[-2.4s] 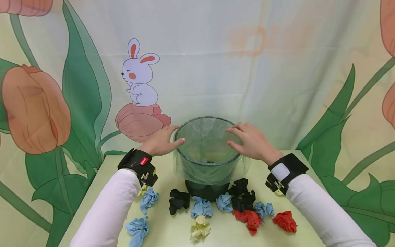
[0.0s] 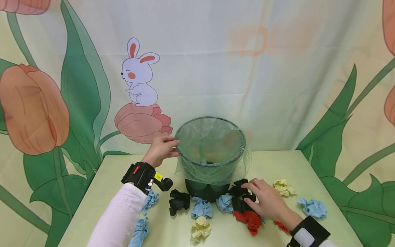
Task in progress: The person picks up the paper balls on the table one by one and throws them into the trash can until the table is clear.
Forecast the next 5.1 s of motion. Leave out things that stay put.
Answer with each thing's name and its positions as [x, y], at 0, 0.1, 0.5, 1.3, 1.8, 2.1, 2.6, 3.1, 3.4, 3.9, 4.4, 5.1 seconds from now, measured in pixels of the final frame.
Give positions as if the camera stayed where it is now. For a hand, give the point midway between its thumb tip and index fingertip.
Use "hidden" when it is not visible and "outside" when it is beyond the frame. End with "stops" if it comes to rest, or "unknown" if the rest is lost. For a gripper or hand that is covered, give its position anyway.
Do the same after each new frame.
red paper ball: [249, 221] [249, 221] [249, 221] [245, 219] [239, 219] [238, 222] [238, 227] [237, 227] [236, 225] [229, 222] [222, 219] [217, 211]
right hand: [233, 186] [234, 189] [232, 198] [230, 208] [228, 211] [227, 215] [227, 217] [226, 216] [225, 213] [218, 211] [213, 209] [209, 202]

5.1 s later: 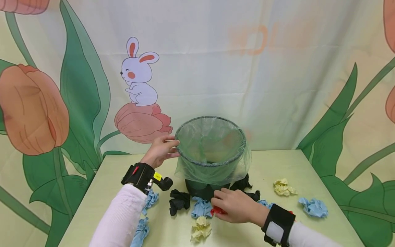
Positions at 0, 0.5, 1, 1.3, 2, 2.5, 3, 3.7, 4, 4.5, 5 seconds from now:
red paper ball: [217, 211] [215, 208] [212, 203] [209, 201] [200, 188] [194, 172] [196, 157] [203, 140] [207, 137] [213, 134] [219, 137]
right hand: [209, 202] [208, 199] [205, 194] [202, 193] [195, 181] [189, 167] [190, 155] [197, 140] [200, 136] [206, 134] [206, 136]

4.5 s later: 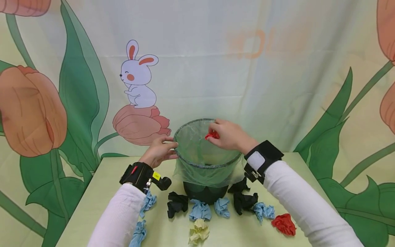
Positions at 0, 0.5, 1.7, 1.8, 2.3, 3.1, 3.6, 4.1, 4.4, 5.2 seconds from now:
right hand: [204, 136] [205, 138] [199, 142] [199, 146] [195, 154] [192, 183] [196, 194] [203, 198] [205, 199] [209, 203]

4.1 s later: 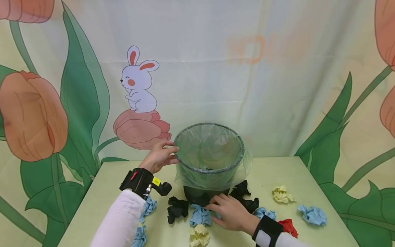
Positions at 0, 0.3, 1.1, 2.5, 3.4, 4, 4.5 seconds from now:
blue paper ball: [218, 215] [218, 215] [220, 220] [222, 225] [221, 224] [217, 226] [211, 222]
right hand: [203, 203] [206, 204] [209, 208] [211, 215] [211, 214] [206, 216] [201, 212]

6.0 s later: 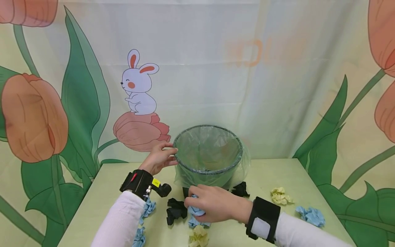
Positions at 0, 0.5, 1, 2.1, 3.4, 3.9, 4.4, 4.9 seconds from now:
blue paper ball: [196, 208] [193, 194] [194, 176] [206, 146] [220, 142] [209, 169] stops
right hand: [187, 202] [185, 189] [185, 173] [197, 145] [206, 139] [209, 138] [219, 137] [234, 141]

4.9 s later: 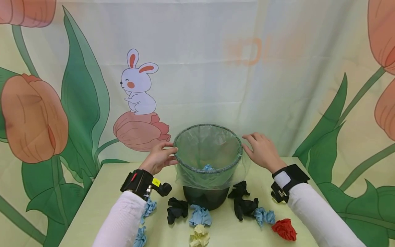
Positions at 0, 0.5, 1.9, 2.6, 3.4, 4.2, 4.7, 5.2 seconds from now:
red paper ball: [285, 229] [285, 229] [278, 225] [276, 231] [276, 226] [275, 211] [270, 195] [267, 181]
right hand: [234, 140] [238, 155] [256, 207] [259, 215] [261, 215] [259, 200] [256, 186] [253, 174]

